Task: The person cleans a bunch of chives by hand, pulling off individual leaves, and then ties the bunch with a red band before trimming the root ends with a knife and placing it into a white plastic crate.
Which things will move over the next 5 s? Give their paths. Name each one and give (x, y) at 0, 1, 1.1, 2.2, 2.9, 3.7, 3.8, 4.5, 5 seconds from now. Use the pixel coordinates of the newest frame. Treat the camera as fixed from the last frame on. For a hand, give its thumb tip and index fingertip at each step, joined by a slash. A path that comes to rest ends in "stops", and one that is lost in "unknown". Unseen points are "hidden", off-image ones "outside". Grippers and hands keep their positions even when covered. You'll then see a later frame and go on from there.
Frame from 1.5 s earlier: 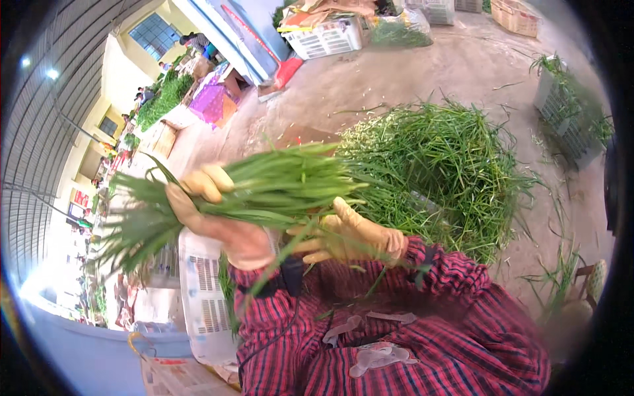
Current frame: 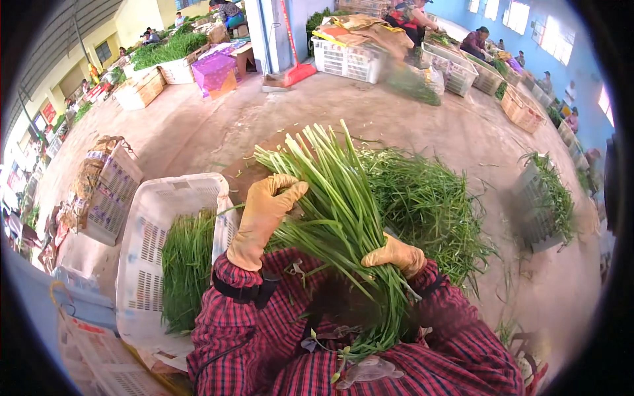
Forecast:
bunch of green chives: (349, 223) (390, 219) (390, 219) (415, 218) (344, 257) (322, 264) (317, 261) (324, 269) (327, 275)
left hand: (304, 184)/(304, 189) (342, 162)/(350, 168) (343, 167)/(348, 172) (310, 214)/(321, 223) (278, 235)/(306, 208) (270, 234)/(297, 209) (271, 235)/(296, 209) (281, 242)/(295, 217) (287, 246)/(290, 221)
right hand: (363, 257)/(350, 247) (392, 252)/(379, 235) (394, 250)/(381, 233) (430, 248)/(402, 241) (380, 265)/(360, 277) (326, 271)/(325, 258) (315, 278)/(320, 262) (333, 231)/(325, 237) (328, 250)/(325, 262)

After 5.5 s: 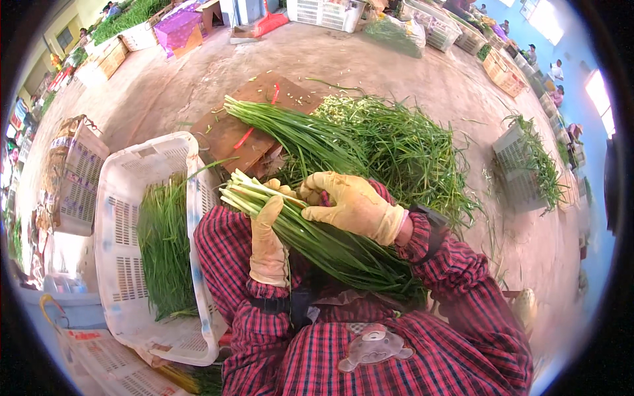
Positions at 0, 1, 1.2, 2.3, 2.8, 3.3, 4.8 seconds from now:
bunch of green chives: (322, 241) (315, 239) (314, 238) (316, 236) (309, 227) (299, 225) (316, 195)
left hand: (276, 199)/(271, 183) (279, 197)/(271, 184) (276, 196)/(270, 183) (270, 197)/(267, 182) (283, 200)/(269, 168) (273, 191)/(276, 176) (258, 132)/(273, 146)
right hand: (309, 218)/(309, 198) (308, 199)/(309, 199) (316, 198)/(315, 204) (330, 206)/(328, 206) (300, 220)/(295, 206) (267, 216)/(275, 199) (323, 228)/(323, 194)

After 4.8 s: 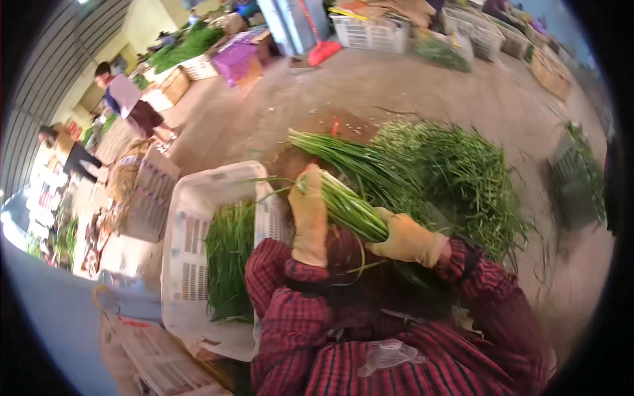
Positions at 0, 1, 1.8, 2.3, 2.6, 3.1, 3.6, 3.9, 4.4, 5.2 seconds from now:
bunch of green chives: (365, 220) (413, 202) (363, 175) (313, 240) (312, 237) (316, 234) (320, 234) (320, 234) (323, 234) (328, 236)
left hand: (315, 167)/(328, 178) (364, 215)/(346, 182) (246, 170)/(237, 131) (305, 208)/(312, 176) (301, 209)/(311, 179) (299, 210)/(317, 192) (300, 207)/(323, 192) (293, 204)/(313, 189) (304, 203)/(322, 190) (323, 202)/(318, 183)
right hand: (369, 248)/(372, 218) (406, 222)/(402, 201) (338, 134)/(335, 135) (303, 238)/(298, 216) (340, 165)/(330, 160) (300, 182)/(295, 165) (295, 161)/(299, 152) (303, 158)/(298, 154) (306, 150)/(307, 143) (299, 174)/(299, 160)

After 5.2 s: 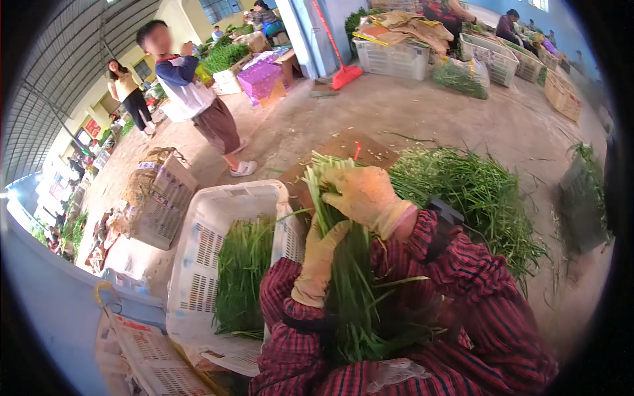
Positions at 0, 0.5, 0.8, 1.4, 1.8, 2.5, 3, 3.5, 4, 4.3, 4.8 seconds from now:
bunch of green chives: (350, 257) (352, 259) (350, 255) (350, 257) (349, 258) (346, 257) (344, 258) (343, 265) stops
left hand: (347, 224)/(342, 205) (352, 227)/(344, 210) (345, 233)/(341, 212) (341, 227)/(342, 209) (340, 227)/(337, 212) (322, 227)/(331, 213) (329, 232)/(328, 211) (329, 238)/(341, 224) (341, 236)/(335, 217) (333, 242)/(339, 225) (335, 235)/(341, 220)
right hand: (326, 195)/(326, 181) (324, 169)/(334, 169) (426, 94)/(424, 95) (340, 207)/(340, 184) (336, 208)/(338, 180) (339, 211)/(335, 185) (338, 216)/(332, 194) (337, 213)/(344, 183) (318, 217)/(329, 205) (326, 214)/(330, 212) (363, 142)/(364, 138)

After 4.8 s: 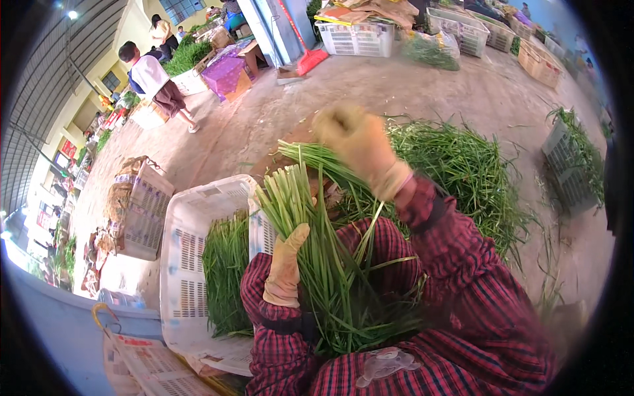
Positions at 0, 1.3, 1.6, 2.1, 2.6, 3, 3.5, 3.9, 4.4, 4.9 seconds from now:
bunch of green chives: (319, 257) (318, 260) (315, 266) (317, 262) (322, 264) (322, 262) (324, 259) (320, 253) (296, 270) (302, 270)
left hand: (304, 225)/(309, 208) (313, 232)/(306, 210) (309, 235)/(299, 207) (317, 232)/(310, 203) (321, 233)/(312, 206) (320, 233)/(310, 206) (312, 220)/(301, 196) (295, 232)/(277, 194) (283, 220)/(285, 198) (298, 229)/(300, 204)
right hand: (319, 124)/(321, 121) (291, 188)/(300, 192) (348, 155)/(342, 155) (364, 216)/(365, 217) (347, 227)/(355, 227) (328, 208)/(328, 208) (288, 236)/(306, 188) (294, 228)/(288, 209) (294, 200)/(297, 183) (277, 217)/(255, 190)

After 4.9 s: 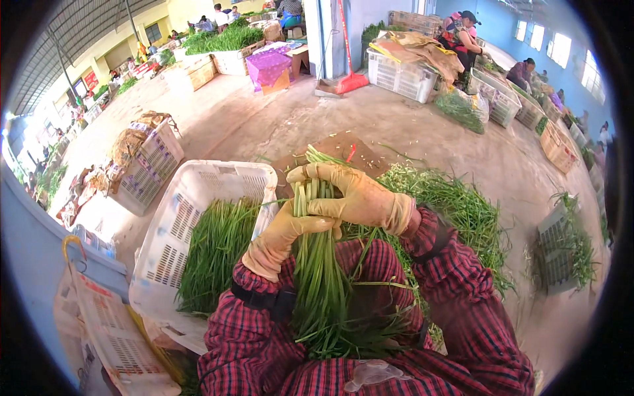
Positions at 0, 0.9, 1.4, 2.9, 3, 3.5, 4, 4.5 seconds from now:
bunch of green chives: (319, 262) (278, 135) (358, 149) (338, 209) (337, 208) (332, 209) (365, 232) (339, 230)
left hand: (328, 223)/(333, 204) (181, 78)/(190, 70) (303, 99)/(306, 95) (243, 186)/(255, 181) (239, 186)/(252, 182) (232, 195)/(240, 191) (271, 200)/(287, 197) (243, 212)/(255, 205)
right hand: (313, 207)/(299, 177) (438, 143)/(426, 147) (406, 202)/(416, 170) (452, 220)/(431, 209) (456, 221)/(434, 209) (537, 311)/(539, 300) (468, 279)/(466, 263) (520, 239)/(513, 233)

